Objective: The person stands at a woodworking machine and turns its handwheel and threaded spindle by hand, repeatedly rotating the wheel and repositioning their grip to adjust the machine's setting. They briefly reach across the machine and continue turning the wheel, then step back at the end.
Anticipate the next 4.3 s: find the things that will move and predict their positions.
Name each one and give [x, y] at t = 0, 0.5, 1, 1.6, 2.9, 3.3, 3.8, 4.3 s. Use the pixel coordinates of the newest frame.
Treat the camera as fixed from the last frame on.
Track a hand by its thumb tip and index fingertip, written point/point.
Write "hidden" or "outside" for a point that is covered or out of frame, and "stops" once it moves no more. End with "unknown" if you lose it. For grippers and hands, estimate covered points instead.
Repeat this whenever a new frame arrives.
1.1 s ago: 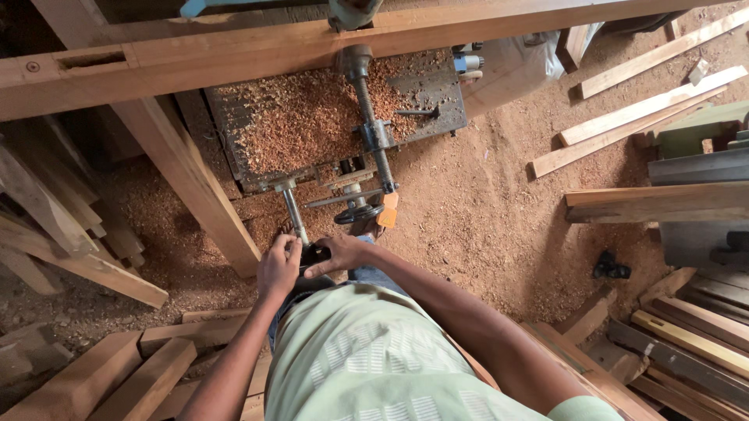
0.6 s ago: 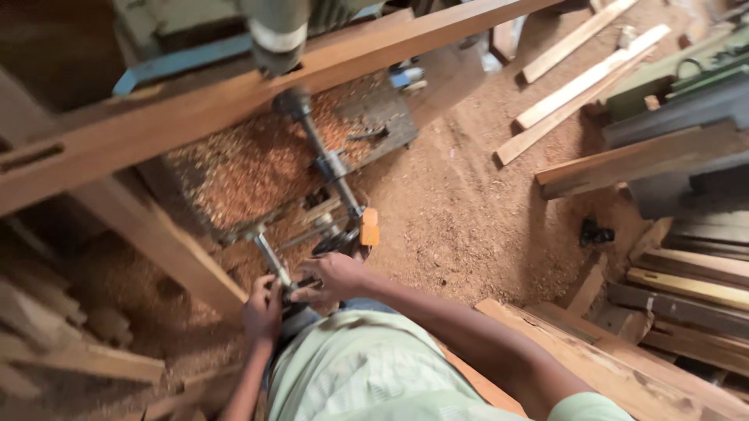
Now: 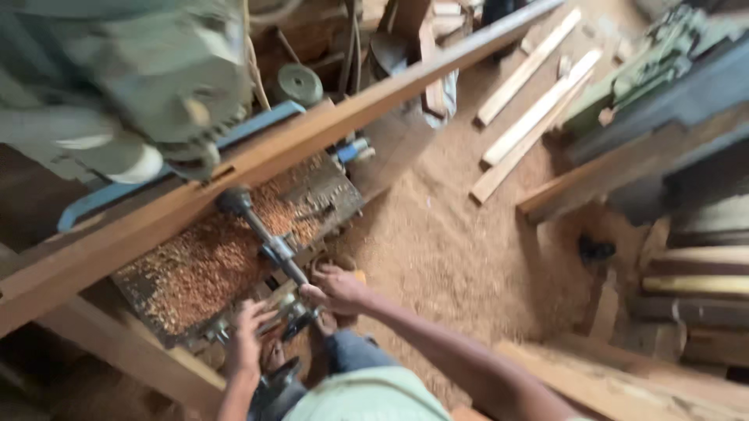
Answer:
long wooden beam with mortise slots: [222, 181] [222, 181] [222, 181] [222, 181] [224, 208] [204, 222] [243, 193] [169, 237]
threaded clamp spindle with sliding bar handle: [270, 241] [256, 251] [261, 231] [277, 220] [276, 249] [302, 271] [288, 247] [288, 247]
left hand: [244, 302]/[263, 302] [293, 272]/[294, 289] [295, 259]/[297, 268] [99, 363]/[104, 359] outside outside outside outside
right hand: [304, 289]/[314, 279] [335, 272]/[344, 266] [344, 248]/[344, 250] [344, 243]/[357, 237] [288, 324]/[314, 284] [348, 276]/[343, 273] [276, 348]/[298, 335] [290, 351]/[312, 349]

